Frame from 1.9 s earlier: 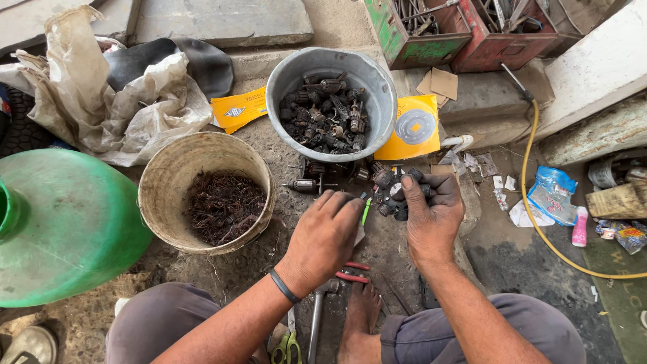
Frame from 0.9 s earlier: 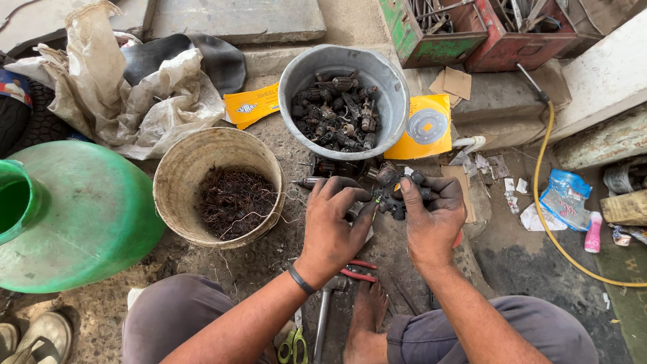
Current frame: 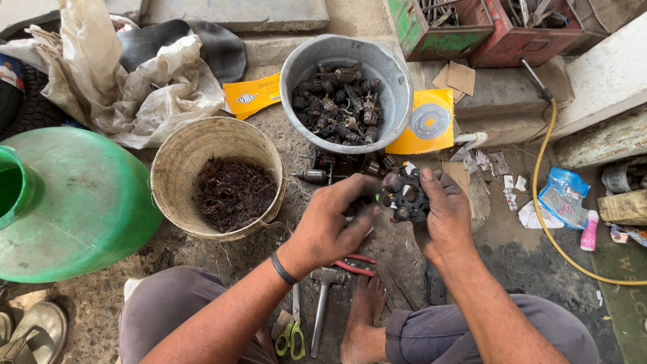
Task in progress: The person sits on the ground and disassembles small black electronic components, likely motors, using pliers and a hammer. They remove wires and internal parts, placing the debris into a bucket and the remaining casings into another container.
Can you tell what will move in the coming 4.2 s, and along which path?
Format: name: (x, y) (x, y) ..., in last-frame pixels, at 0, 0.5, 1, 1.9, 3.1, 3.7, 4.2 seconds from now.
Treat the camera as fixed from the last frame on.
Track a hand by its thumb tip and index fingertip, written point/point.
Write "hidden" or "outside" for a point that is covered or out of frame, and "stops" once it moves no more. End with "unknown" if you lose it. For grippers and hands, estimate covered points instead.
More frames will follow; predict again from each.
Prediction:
black motor stator with copper windings: (405, 195) (402, 192) (397, 187) (383, 201) (383, 203) (363, 202) (363, 215)
left hand: (371, 220)/(383, 197) (377, 210)/(374, 188) (377, 195)/(376, 194) (357, 192)/(354, 185) (380, 232)/(373, 172) (367, 216)/(372, 175) (372, 233)/(374, 188)
right hand: (428, 170)/(418, 177) (421, 177)/(424, 182) (400, 186)/(420, 185) (386, 201)/(388, 181) (388, 215)/(396, 194) (393, 217)/(396, 181) (391, 214)/(389, 192)

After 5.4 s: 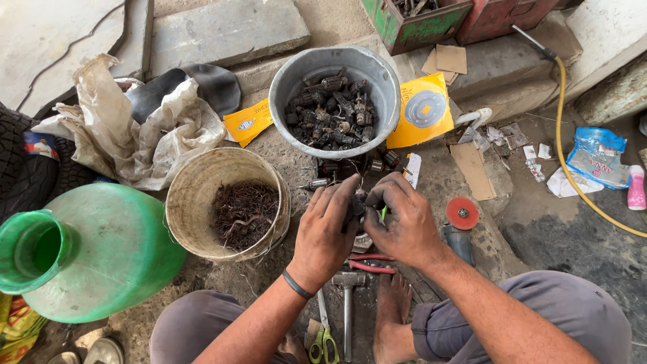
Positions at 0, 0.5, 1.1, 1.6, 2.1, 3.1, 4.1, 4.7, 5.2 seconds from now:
black motor stator with copper windings: (357, 206) (353, 209) (345, 202) (346, 203) (341, 210) (373, 260) (335, 196) (320, 192) (350, 189)
left hand: (355, 218)/(355, 175) (362, 217)/(353, 185) (361, 214)/(340, 163) (346, 206)/(332, 184) (355, 218)/(346, 191) (369, 274)/(369, 260) (333, 181)/(324, 182) (305, 161)/(299, 143) (332, 179)/(328, 157)
right hand: (370, 209)/(374, 199) (376, 206)/(382, 197) (373, 206)/(363, 191) (374, 206)/(367, 177) (380, 190)/(386, 187) (422, 156)/(428, 159) (336, 244)/(333, 215) (367, 213)/(360, 187) (396, 192)/(388, 180)

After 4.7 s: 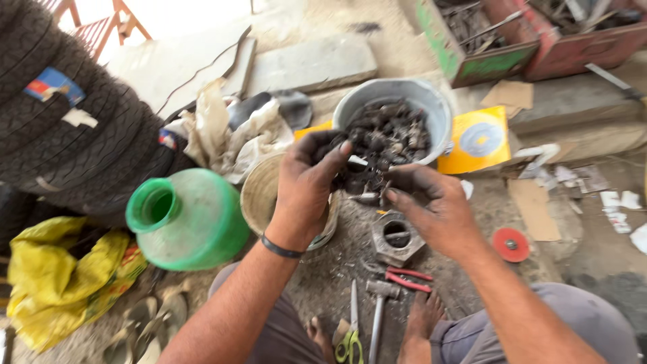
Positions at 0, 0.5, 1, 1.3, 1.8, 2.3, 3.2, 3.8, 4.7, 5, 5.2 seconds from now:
black motor stator with copper windings: (356, 172) (382, 178) (400, 183) (398, 177) (401, 176) (403, 183) (398, 191) (397, 184) (350, 166) (351, 170) (359, 170)
red-handled pliers: (400, 275) (400, 275) (400, 275) (400, 275) (400, 275) (400, 275) (400, 275) (400, 275) (396, 283) (409, 272) (446, 251)
left hand: (346, 144)/(346, 135) (367, 166)/(368, 152) (389, 177)/(389, 161) (389, 174)/(390, 159) (394, 180)/(390, 164) (396, 185)/(394, 170) (397, 186)/(388, 176) (398, 183)/(391, 170) (345, 151)/(349, 149) (349, 152)/(353, 154) (356, 153)/(356, 158)
right hand: (391, 194)/(388, 175) (420, 187)/(414, 177) (435, 182)/(435, 178) (437, 186)/(435, 185) (439, 180)/(439, 181) (436, 183)/(440, 180) (411, 207)/(415, 194) (414, 201)/(420, 191) (426, 287)/(425, 284) (433, 280)/(431, 277) (468, 272)/(479, 264)

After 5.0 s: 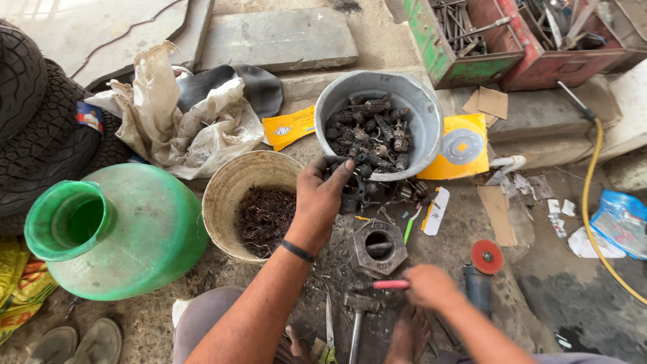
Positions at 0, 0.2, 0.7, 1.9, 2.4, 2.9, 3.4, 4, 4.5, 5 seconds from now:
black motor stator with copper windings: (350, 185) (358, 186) (386, 209) (395, 201) (392, 196) (343, 212) (408, 211) (352, 179) (362, 188) (390, 216)
red-handled pliers: (389, 284) (442, 272) (434, 242) (428, 249) (431, 242) (384, 267) (454, 261) (423, 250) (408, 300) (400, 284)
left hand: (349, 164)/(351, 166) (357, 166)/(354, 169) (391, 194)/(381, 189) (392, 183)/(396, 178) (394, 190)/(390, 182) (362, 218)/(356, 200) (414, 215)/(405, 204) (350, 162)/(347, 161) (364, 169)/(360, 166) (401, 205)/(391, 204)
right hand: (412, 290)/(409, 286) (459, 291)/(470, 283) (446, 270)/(443, 247) (427, 278)/(419, 287) (420, 271)/(421, 273) (381, 285)/(369, 275) (446, 278)/(431, 284) (422, 279)/(414, 290) (414, 319)/(423, 311) (417, 257)/(426, 236)

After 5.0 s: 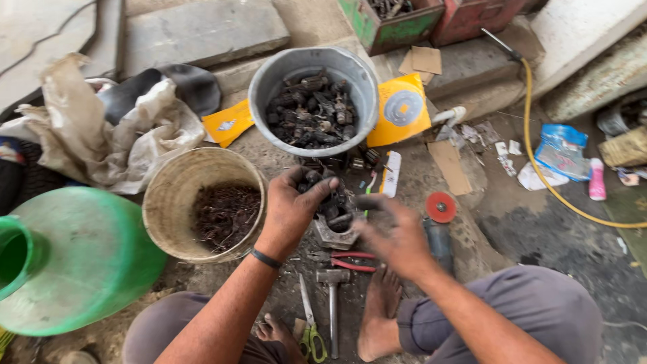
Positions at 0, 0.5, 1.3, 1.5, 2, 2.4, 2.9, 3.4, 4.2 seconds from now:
black motor stator with copper windings: (326, 194) (328, 205) (331, 204) (319, 192) (328, 197) (318, 195) (332, 206) (325, 198) (322, 196)
left hand: (333, 181)/(325, 181) (339, 191)/(333, 193) (346, 206)/(331, 192) (335, 189)/(329, 184) (344, 194)/(335, 189) (336, 193)/(324, 186) (350, 204)/(336, 195) (341, 203)/(326, 194) (338, 195)/(328, 187)
right hand: (358, 228)/(363, 206) (373, 210)/(372, 205) (379, 217)/(375, 209) (390, 217)/(384, 208) (369, 228)/(368, 198) (385, 223)/(376, 216) (364, 234)/(362, 212) (400, 206)/(391, 202) (384, 231)/(377, 226)

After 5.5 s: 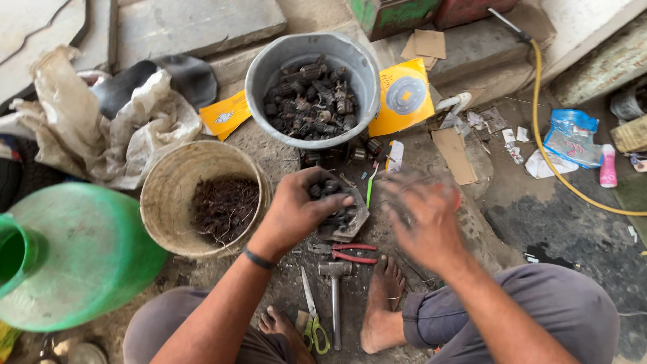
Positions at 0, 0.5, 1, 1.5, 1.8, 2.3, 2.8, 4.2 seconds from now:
black motor stator with copper windings: (333, 199) (327, 197) (330, 201) (328, 195) (333, 198) (321, 191) (338, 203) (339, 205)
left hand: (347, 202)/(335, 194) (343, 188)/(334, 183) (351, 199)/(342, 194) (342, 196)/(327, 187) (348, 200)/(337, 192) (337, 185)/(326, 182) (356, 208)/(350, 201) (357, 209)/(344, 197)
right hand: (388, 210)/(383, 189) (399, 223)/(387, 213) (371, 225)/(365, 205) (413, 208)/(407, 198) (371, 226)/(367, 195) (393, 212)/(388, 206) (375, 220)/(367, 205) (400, 208)/(396, 202)

